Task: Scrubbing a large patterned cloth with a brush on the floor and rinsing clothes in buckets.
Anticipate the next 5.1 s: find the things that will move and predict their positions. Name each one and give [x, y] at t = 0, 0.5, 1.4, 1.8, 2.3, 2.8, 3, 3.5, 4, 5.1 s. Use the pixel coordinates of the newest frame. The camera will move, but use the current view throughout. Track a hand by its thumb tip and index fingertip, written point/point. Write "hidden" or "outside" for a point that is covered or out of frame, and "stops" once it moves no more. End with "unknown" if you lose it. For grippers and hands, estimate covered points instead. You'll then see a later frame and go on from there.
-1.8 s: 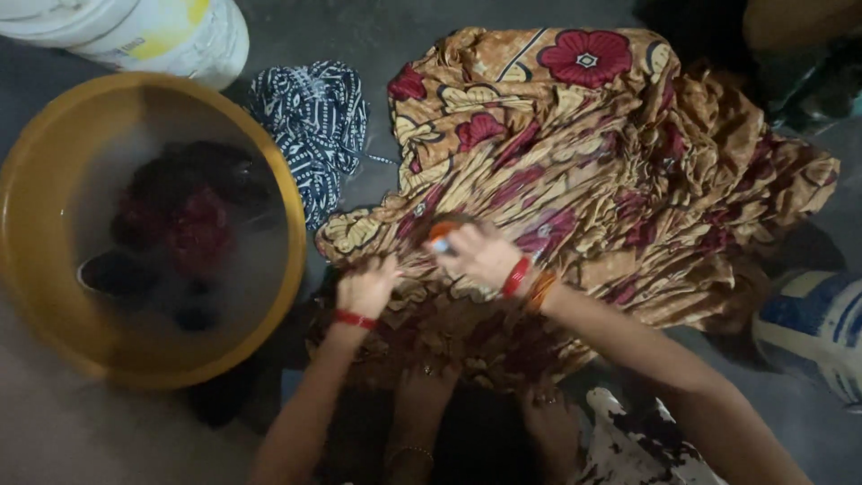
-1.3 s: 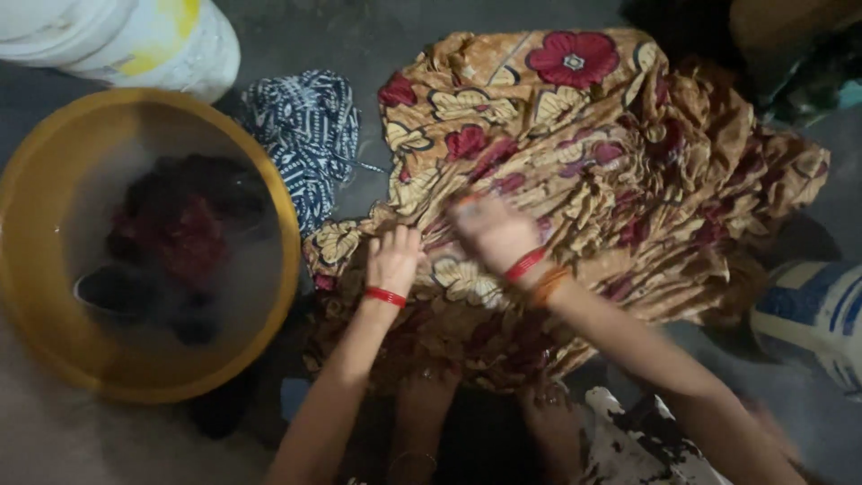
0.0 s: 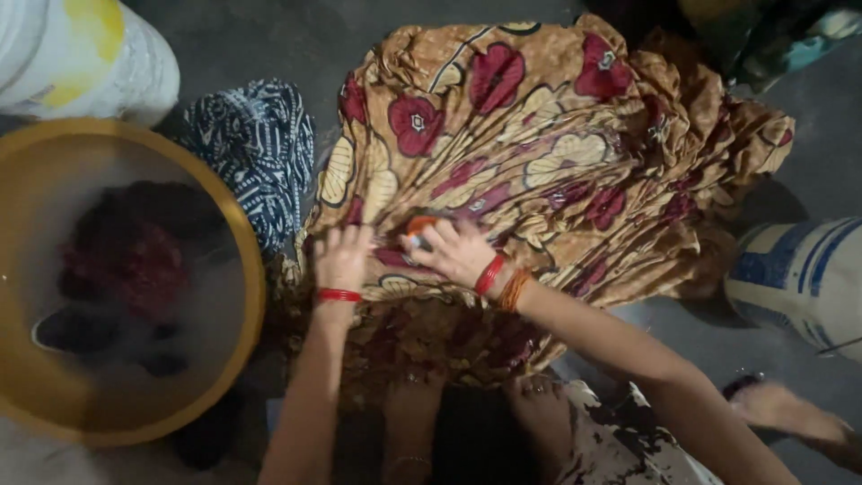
orange floral patterned cloth: [519, 195] [514, 202] [529, 200] [522, 203] [520, 197] [529, 196] [524, 184] [522, 178] [526, 185] [542, 193]
orange scrub brush: [426, 233] [498, 182] [520, 175] [457, 222] [585, 147] [630, 108] [529, 201] [672, 125] [605, 137] [618, 369]
left hand: [370, 249]/[362, 232] [394, 234]/[380, 215] [328, 252]/[329, 236] [385, 238]/[377, 217] [388, 257]/[388, 240] [416, 252]/[431, 213] [428, 262]/[431, 224] [433, 277]/[424, 229] [364, 288]/[363, 284] [438, 177]/[425, 135]
right hand: [450, 222]/[432, 213] [509, 185]/[498, 168] [528, 198]/[508, 184] [476, 209]/[482, 216] [587, 165]/[581, 147] [609, 126]/[615, 111] [534, 197]/[546, 197] [653, 141]/[649, 104] [589, 170]/[578, 138] [574, 293]/[582, 249]

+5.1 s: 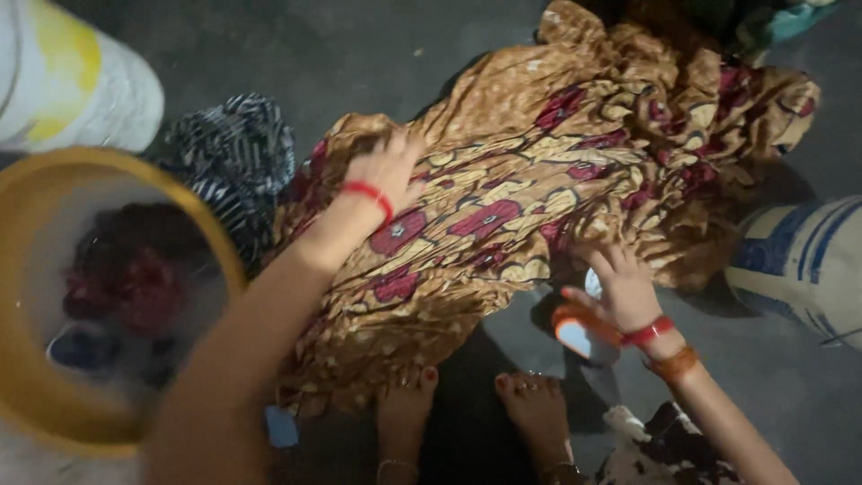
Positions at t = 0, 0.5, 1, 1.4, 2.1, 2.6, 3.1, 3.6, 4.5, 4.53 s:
orange floral patterned cloth: [532, 195] [579, 187] [729, 119] [752, 157] [559, 134] [517, 133] [353, 202] [138, 359] stops
dark brown garment with white trim: [137, 232] [137, 232] [137, 232] [137, 232] [137, 232] [137, 232] [137, 232] [101, 255] [117, 298] [107, 300]
red patterned garment: [135, 292] [135, 292] [135, 292] [135, 292] [135, 292] [135, 292] [135, 292] [61, 340] outside outside
left hand: [427, 183]/[412, 141] [530, 268]/[508, 237] [694, 142]/[667, 51] [804, 204]/[711, 66] [448, 332]/[452, 273] [419, 236]/[413, 204] [155, 311]/[169, 300] [153, 328]/[106, 310] [108, 347]/[58, 321] [104, 341]/[48, 318]
right hand: [565, 295]/[572, 252] [527, 228]/[536, 219] [565, 272]/[554, 180] [522, 267]/[529, 202] [553, 186]/[539, 169] [459, 259]/[450, 206] [292, 297]/[318, 271] [142, 320]/[101, 292] [74, 314]/[13, 321] [48, 319]/outside

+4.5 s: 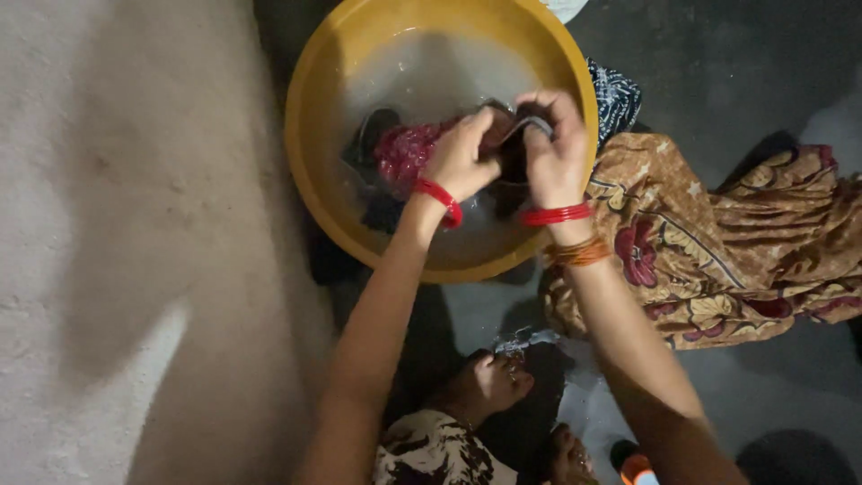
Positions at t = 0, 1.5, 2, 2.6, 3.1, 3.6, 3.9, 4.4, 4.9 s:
dark brown garment with white trim: [512, 145] [470, 183] [458, 177] [447, 143] [453, 178] [484, 155] [510, 145] [474, 172] [468, 145]
left hand: [492, 165]/[496, 124] [454, 185]/[447, 152] [449, 180]/[436, 150] [431, 127]/[453, 120] [434, 102]/[457, 112] [442, 139]/[428, 123] [453, 180]/[446, 152] [426, 128]/[483, 124] [423, 107]/[445, 108]
right hand: [536, 133]/[525, 104] [476, 182]/[481, 178] [475, 177]/[479, 167] [431, 132]/[446, 130] [442, 106]/[459, 125] [489, 134]/[514, 118] [477, 160]/[488, 121] [479, 161]/[488, 142] [444, 151]/[452, 114]

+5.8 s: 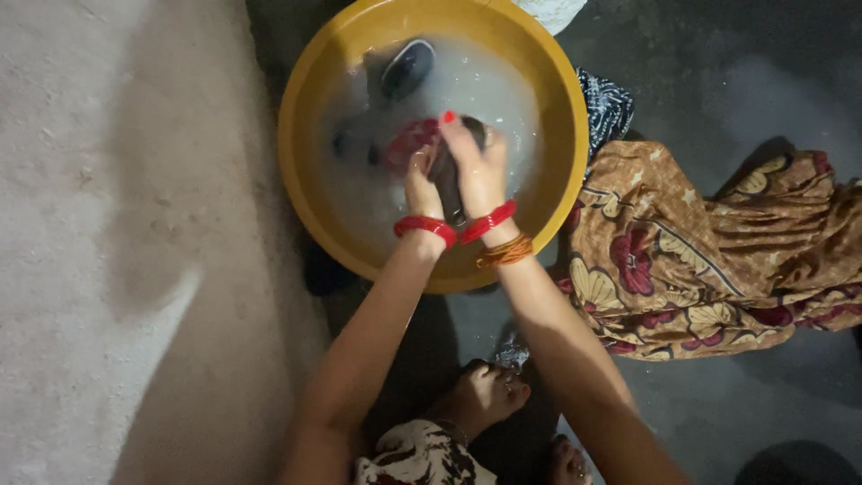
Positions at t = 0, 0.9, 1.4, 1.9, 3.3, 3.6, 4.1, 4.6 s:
dark brown garment with white trim: [454, 168] outside outside outside outside outside outside outside
red patterned garment: [411, 143] [534, 158] [552, 270] stops
left hand: [425, 144]/[447, 141] [524, 177]/[526, 133] outside outside outside outside outside outside
right hand: [454, 123]/[444, 138] outside outside outside outside outside outside outside

